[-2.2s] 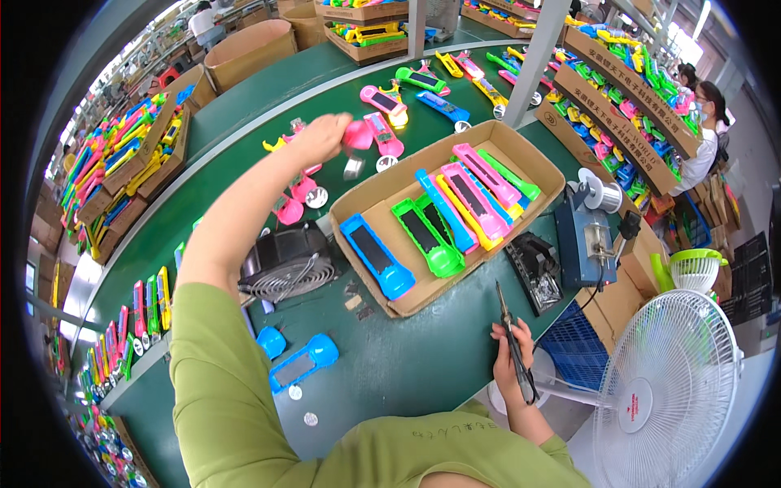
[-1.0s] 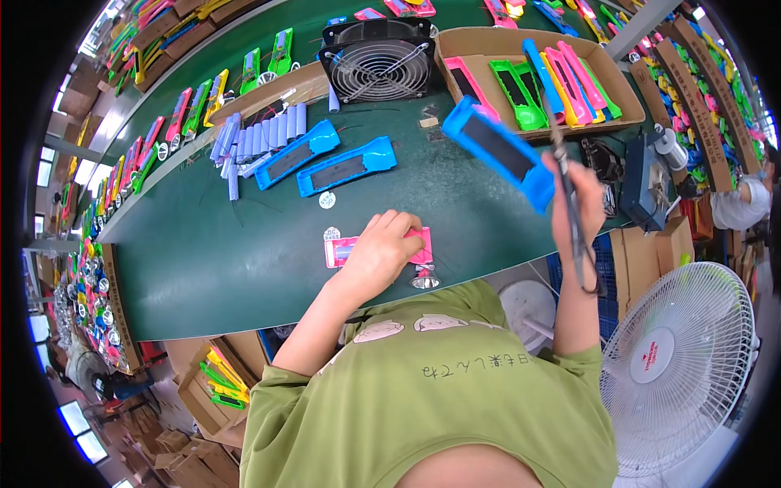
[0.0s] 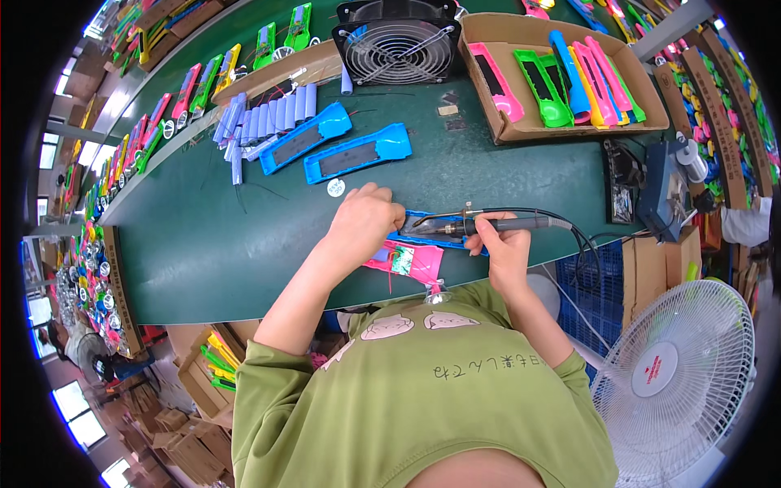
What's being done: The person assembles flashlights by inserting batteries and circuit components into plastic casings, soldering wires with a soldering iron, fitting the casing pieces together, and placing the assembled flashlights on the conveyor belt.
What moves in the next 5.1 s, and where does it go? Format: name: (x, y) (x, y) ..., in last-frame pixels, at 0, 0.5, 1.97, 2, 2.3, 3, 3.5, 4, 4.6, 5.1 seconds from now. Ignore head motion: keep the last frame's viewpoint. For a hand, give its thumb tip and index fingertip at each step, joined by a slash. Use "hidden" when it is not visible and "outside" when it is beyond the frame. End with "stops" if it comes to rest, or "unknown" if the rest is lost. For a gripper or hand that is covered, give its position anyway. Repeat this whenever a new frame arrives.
soldering iron: (488, 226) (487, 224) (487, 233) (487, 233) (510, 248) (502, 241) (503, 241) (485, 239) (519, 225) (516, 233)
blue solar panel cover: (437, 229) (437, 230) (433, 228) (433, 228) (437, 230) (443, 231) (443, 228) (422, 221) (432, 214) (432, 214)
left hand: (392, 225)/(392, 224) (392, 223)/(390, 223) (390, 223)/(390, 223) (390, 223)/(390, 223) (391, 222)/(390, 222) (387, 224)/(388, 222) (406, 265)/(422, 254) (423, 232)/(430, 229) (422, 226)/(424, 227) (421, 224)/(422, 226)
right hand: (478, 221)/(477, 219) (469, 222)/(469, 220) (469, 232)/(470, 226) (469, 232)/(470, 226) (492, 246)/(499, 232) (476, 256)/(496, 221) (477, 253)/(499, 222) (460, 248)/(476, 214) (503, 227)/(505, 217) (499, 236)/(502, 225)

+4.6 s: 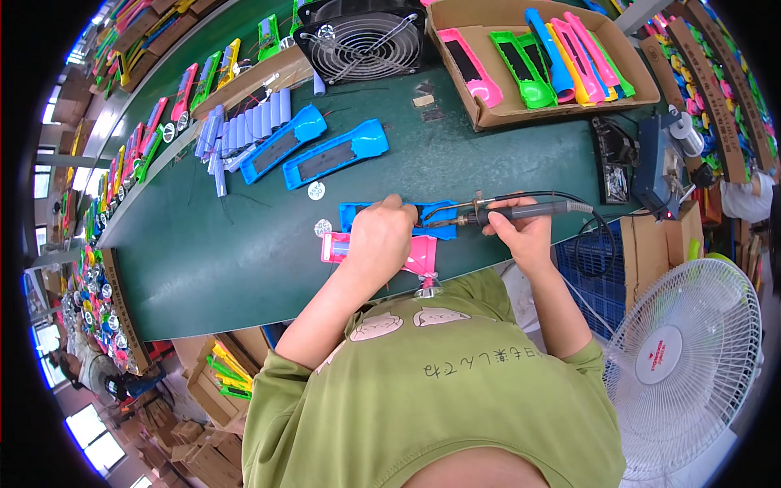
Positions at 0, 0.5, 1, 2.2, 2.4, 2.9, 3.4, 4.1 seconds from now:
soldering iron: (506, 213) (503, 222) (449, 239) (493, 270) (498, 261) (495, 260) (504, 257) (502, 263)
pink flashlight body with battery: (378, 251) (378, 251) (378, 251) (387, 236) stops
left hand: (407, 222)/(408, 223) (405, 220)/(406, 222) (406, 219)/(406, 219) (402, 247)/(399, 242) (397, 245)/(395, 241) (395, 252)/(393, 248) (394, 251)/(391, 248) (328, 281)/(341, 267)
right hand: (489, 217)/(490, 206) (486, 226)/(488, 214) (422, 275)/(447, 217) (477, 272)/(486, 259) (481, 263)/(492, 246) (476, 260)/(482, 246) (485, 256)/(491, 244) (480, 265)/(487, 247)

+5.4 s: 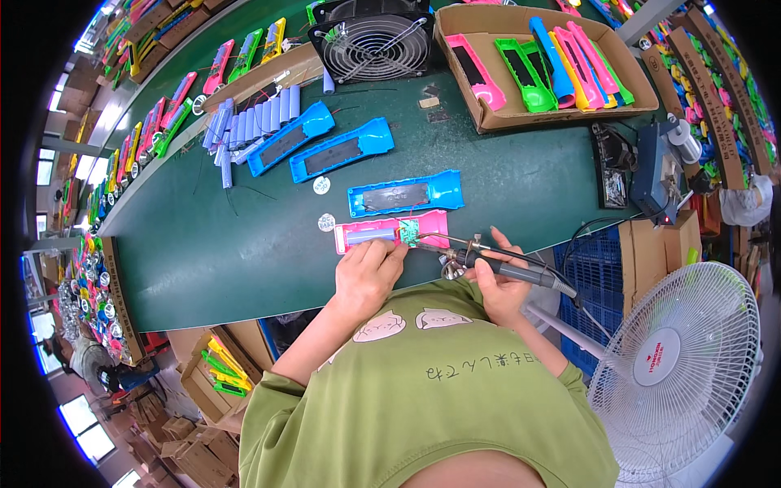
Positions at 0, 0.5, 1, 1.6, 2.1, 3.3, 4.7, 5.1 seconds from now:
soldering iron: (498, 266) (525, 254) (562, 233) (575, 208) (561, 213) (570, 72) (479, 194) (474, 195)
pink flashlight body with battery: (390, 234) (390, 234) (395, 234) (479, 28) (477, 2) hidden hidden hidden
blue solar panel cover: (405, 195) (405, 195) (395, 206) outside outside outside hidden hidden
blue solar panel cover: (553, 60) (553, 60) (553, 60) (553, 60) (553, 60) (549, 48) (430, 204) (428, 204)
left hand: (395, 258)/(405, 246) (372, 228)/(379, 217) (357, 240)/(348, 220) (437, 34)/outside outside (388, 255)/(392, 214) (370, 201)/(381, 197) (370, 201)/(380, 196)
right hand: (474, 265)/(481, 250) (508, 252)/(516, 241) (549, 222)/(559, 211) (565, 205)/(573, 197) (550, 209)/(561, 201) (565, 73)/(569, 50) (460, 191)/(460, 190) (455, 193)/(456, 190)

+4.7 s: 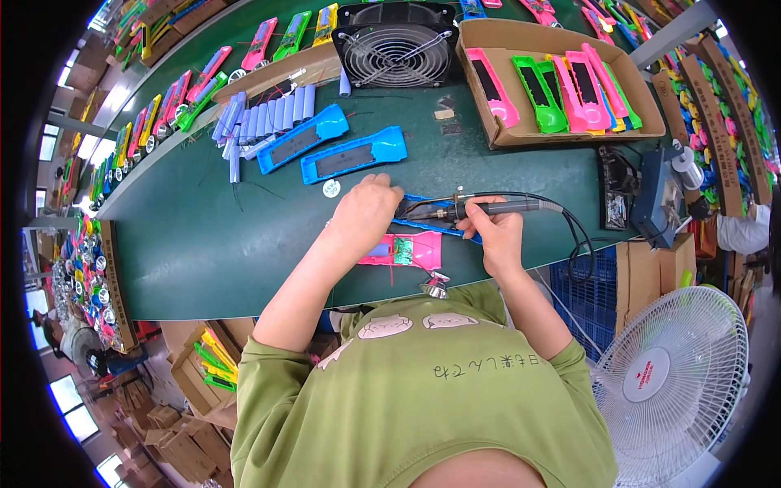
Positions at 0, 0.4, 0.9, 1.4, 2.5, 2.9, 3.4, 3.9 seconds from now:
soldering iron: (486, 209) (481, 209) (512, 237) (502, 234) (522, 233) (514, 211) (510, 222) (458, 237)
blue solar panel cover: (437, 215) (435, 215) (438, 217) (439, 218) (408, 211) stops
left hand: (378, 207)/(389, 204) (379, 207)/(388, 204) (376, 208)/(387, 206) (376, 207)/(386, 203) (415, 217)/(418, 217) stops
right hand: (468, 205)/(468, 203) (463, 206)/(463, 203) (489, 230)/(496, 216) (478, 244)/(498, 213) (492, 236)/(503, 216) (491, 214)/(494, 205) (491, 222)/(494, 212) (430, 270)/(459, 212)

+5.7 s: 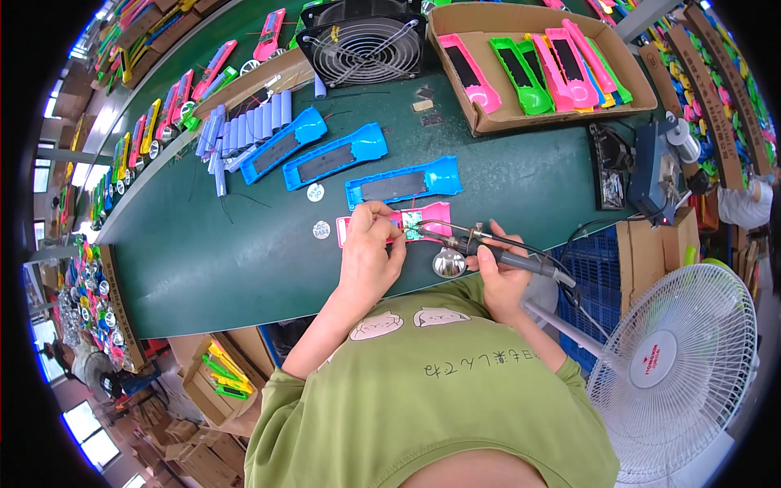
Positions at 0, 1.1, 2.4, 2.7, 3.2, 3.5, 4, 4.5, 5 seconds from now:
soldering iron: (494, 254) (501, 255) (500, 259) (516, 253) (642, 236) (663, 206) (643, 177) (639, 184) (639, 184)
pink flashlight body with battery: (395, 226) (394, 225) (394, 225) (394, 225) (394, 225) (394, 225) (416, 196) (487, 129) outside
blue solar panel cover: (403, 184) (403, 184) (403, 184) (403, 184) (402, 183) (396, 184) (393, 179) (448, 128) outside
left hand: (398, 238)/(395, 235) (336, 266)/(349, 255) (398, 251)/(406, 239) (400, 250)/(408, 240) (350, 192)/(353, 169) (342, 192)/(347, 177) (383, 231)/(353, 215) (437, 204)/(415, 182) unknown
right hand: (478, 252)/(485, 240) (488, 253)/(494, 238) (481, 257)/(486, 244) (501, 248)/(503, 235) (639, 228)/(642, 223) (659, 197)/(662, 192) (631, 183)/(640, 182) (436, 176)/(441, 144) outside

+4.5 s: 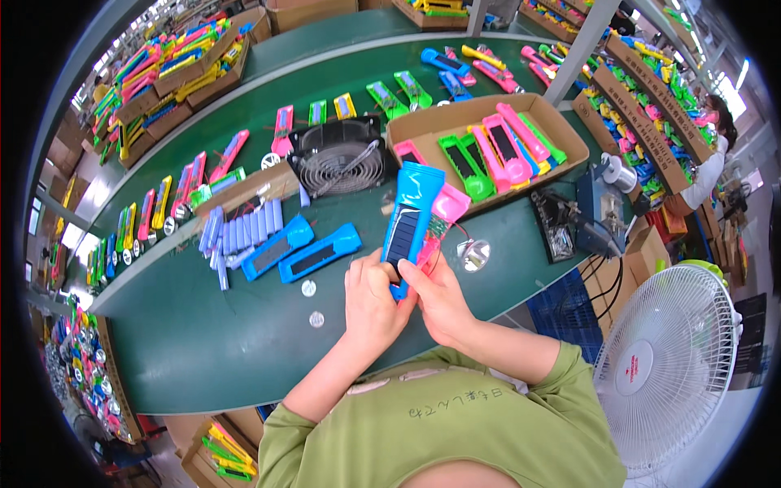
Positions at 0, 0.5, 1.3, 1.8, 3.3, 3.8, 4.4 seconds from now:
pink flashlight body with battery: (439, 222) (438, 30) (448, 69) (448, 69) hidden hidden hidden
blue solar panel cover: (410, 226) (420, 35) (428, 73) stops
green flashlight body with battery: (386, 99) (386, 99) (386, 99) (350, 98) (203, 185) (188, 305) (181, 316)
yellow flashlight body with battery: (345, 107) (345, 107) (345, 107) (345, 107) (236, 218) (207, 339) (197, 324)
green flashlight body with battery: (317, 113) (317, 113) (317, 113) (317, 113) (249, 179) (186, 317) hidden
pink flashlight body with battery: (283, 129) (283, 129) (283, 129) (283, 129) (134, 129) (177, 330) (180, 339)
pink flashlight body with battery: (228, 156) (228, 156) (228, 156) (228, 158) (126, 135) (185, 343) (187, 353)
left hand: (409, 287)/(389, 272) (490, 301)/(506, 202) (397, 205)/(410, 165) (268, 130)/(264, 134) (149, 138)/(122, 134) (179, 321)/(159, 317) (161, 250)/(157, 253)
right hand: (404, 265)/(406, 240) (431, 41)/(432, 41) (419, 92)/(432, 85) (355, 124)/(372, 100) (214, 214)/(217, 205) (184, 331)/(201, 299) (378, 330)/(366, 322)

